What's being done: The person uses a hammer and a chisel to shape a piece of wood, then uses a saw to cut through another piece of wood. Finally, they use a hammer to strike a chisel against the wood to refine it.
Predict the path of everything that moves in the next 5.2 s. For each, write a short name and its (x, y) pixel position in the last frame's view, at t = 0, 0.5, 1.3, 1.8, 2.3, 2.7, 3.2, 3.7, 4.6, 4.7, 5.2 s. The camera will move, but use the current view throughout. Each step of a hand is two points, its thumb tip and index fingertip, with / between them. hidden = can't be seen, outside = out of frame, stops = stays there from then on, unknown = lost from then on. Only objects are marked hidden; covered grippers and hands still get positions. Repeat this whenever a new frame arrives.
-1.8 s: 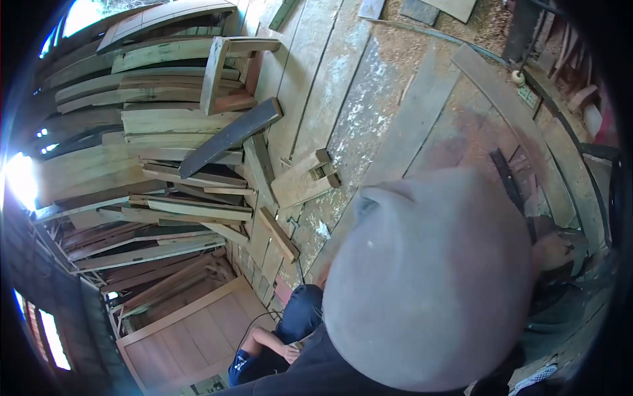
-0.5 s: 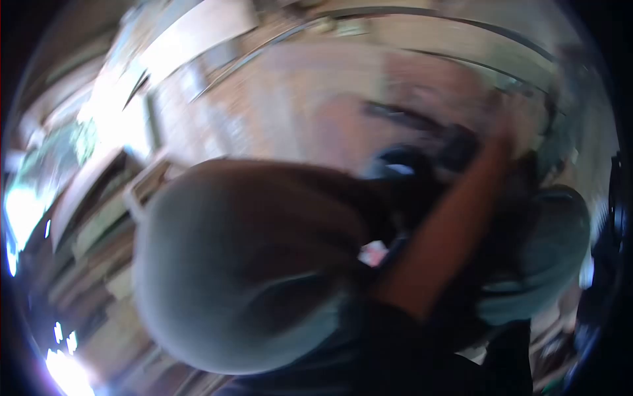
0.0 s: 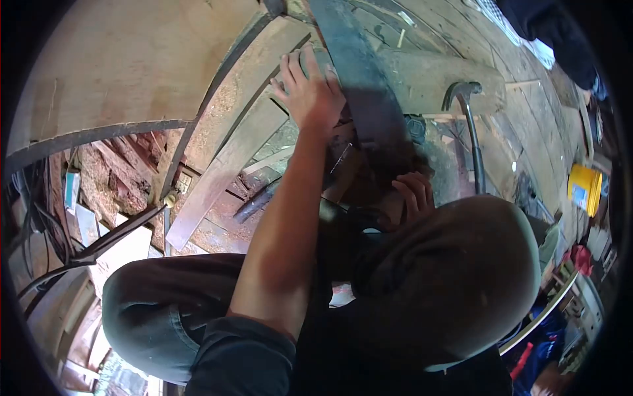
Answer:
hand saw with reddish wooden handle: (364, 89) (364, 80) (409, 92) (416, 70) (425, 43) (462, 27) (429, 24) (436, 23) (418, 87) (409, 83) (416, 121)
short flat piece of wood: (326, 84) (326, 84) (343, 66) (338, 65) (339, 66) (342, 71) (343, 70) (338, 78) (339, 74) (339, 72) (344, 70)
claw hammer: (473, 129) (478, 229) stops
left hand: (328, 69)/(307, 44) (325, 59)/(304, 42) (343, 55)/(318, 39) (341, 44)/(325, 38) (341, 42)/(329, 45) (340, 44)/(332, 46) (347, 50)/(340, 43) (348, 47)/(339, 47) (346, 57)/(337, 46) (347, 54)/(336, 47) (352, 54)/(343, 48)
right hand: (382, 209)/(397, 179) (392, 191)/(390, 171) (424, 164)/(421, 164) (436, 149)/(432, 141) (436, 131)/(438, 124) (459, 156)/(459, 157) (427, 127)/(428, 129) (436, 186)/(437, 178) (413, 199)/(412, 209) (408, 193)/(407, 201) (397, 249)/(399, 244)

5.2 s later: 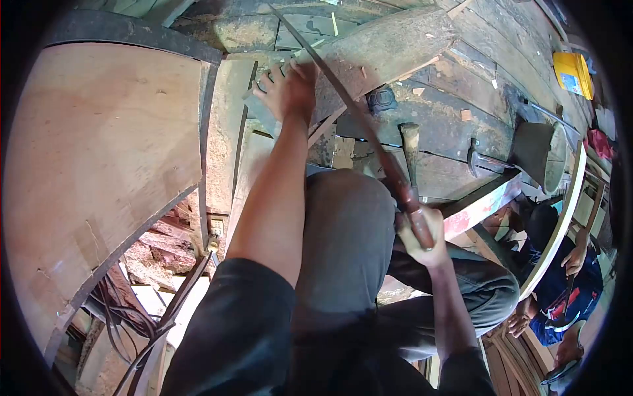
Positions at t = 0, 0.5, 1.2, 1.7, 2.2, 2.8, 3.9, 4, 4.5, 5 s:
hand saw with reddish wooden handle: (361, 121) (344, 84) (336, 49) hidden hidden hidden hidden hidden hidden hidden
left hand: (296, 66)/(287, 63) (308, 65)/(295, 58) (318, 80)/(297, 43) unknown
right hand: (399, 216)/(399, 212) (364, 148)/(367, 152) (380, 101)/(373, 111) unknown

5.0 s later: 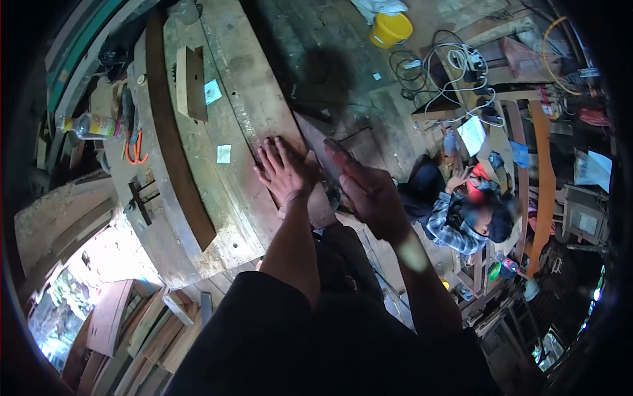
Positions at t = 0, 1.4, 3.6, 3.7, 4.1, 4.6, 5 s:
hand saw with reddish wooden handle: (328, 148) (335, 191) (331, 187) (319, 162) (314, 166) (387, 187) (432, 255)
short flat piece of wood: (302, 176) (300, 179) (299, 185) (296, 186) (294, 183) (303, 179) (303, 196)
left hand: (303, 157)/(275, 136) (298, 156)/(273, 136) (304, 156)/(275, 138) (306, 157)/(273, 137) (304, 158)/(274, 137) (305, 157)/(276, 138) (317, 191)/(295, 167)
right hand: (345, 175)/(334, 158) (356, 243)/(353, 239) (371, 248)/(368, 240) (337, 192)/(337, 190) (330, 193)/(330, 193) (399, 233)/(398, 243) (417, 291)/(429, 280)

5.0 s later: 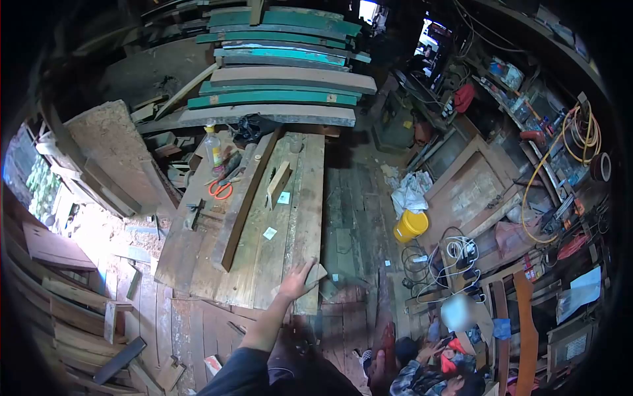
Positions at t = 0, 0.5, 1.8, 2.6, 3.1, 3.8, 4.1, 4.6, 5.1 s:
hand saw with reddish wooden handle: (386, 322) (332, 251) (149, 249) (131, 245) (128, 243) (135, 248) (137, 253) (149, 258) (168, 265)
short flat piece of wood: (307, 279) (174, 306) (166, 269) stops
left hand: (316, 283)/(313, 256) (188, 300)/(157, 302) (160, 261)/(154, 264) stops
right hand: (369, 359)/(381, 344) (347, 322)/(348, 322) (177, 269)/(182, 273) (141, 256)/(147, 259) (135, 252)/(141, 254) (147, 257)/(152, 261) (143, 262)/(149, 264) (166, 275)/(168, 276) (190, 289)/(195, 291)

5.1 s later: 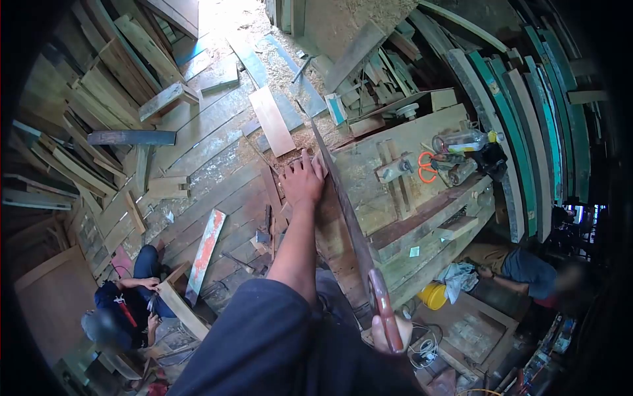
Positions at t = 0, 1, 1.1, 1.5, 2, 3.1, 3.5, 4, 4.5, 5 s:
hand saw with reddish wooden handle: (356, 233) (334, 171) (353, 198) (343, 158) (349, 216) (347, 210) (342, 146) (352, 247) (352, 257) (343, 183)
right hand: (374, 316)/(374, 319) (334, 198)/(338, 205) (358, 244)/(358, 252) (355, 199)/(353, 207) (356, 282)/(357, 287) (347, 261)/(352, 267) (344, 185)/(346, 188) (358, 311)/(360, 313) (356, 323)/(358, 319) (342, 243)/(343, 244)

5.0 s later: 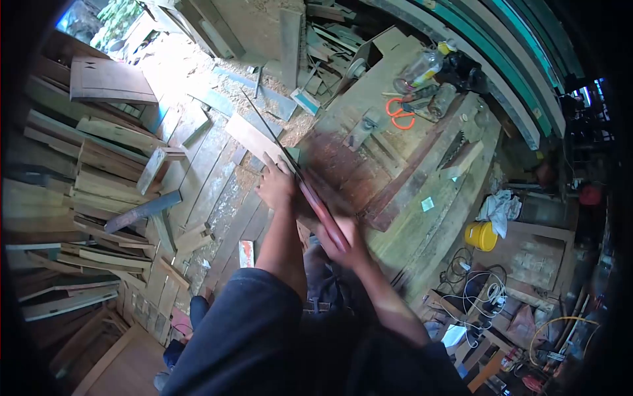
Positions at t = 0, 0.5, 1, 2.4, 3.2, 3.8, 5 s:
hand saw with reddish wooden handle: (297, 173) (281, 149) (308, 180) (277, 152) (314, 182) (327, 213) (299, 171)
right hand: (321, 230)/(324, 230) (297, 182)/(304, 186) (340, 242)/(339, 241) (312, 210)/(318, 213) (344, 250)/(345, 251) (349, 261)/(354, 264) (322, 218)/(329, 223)

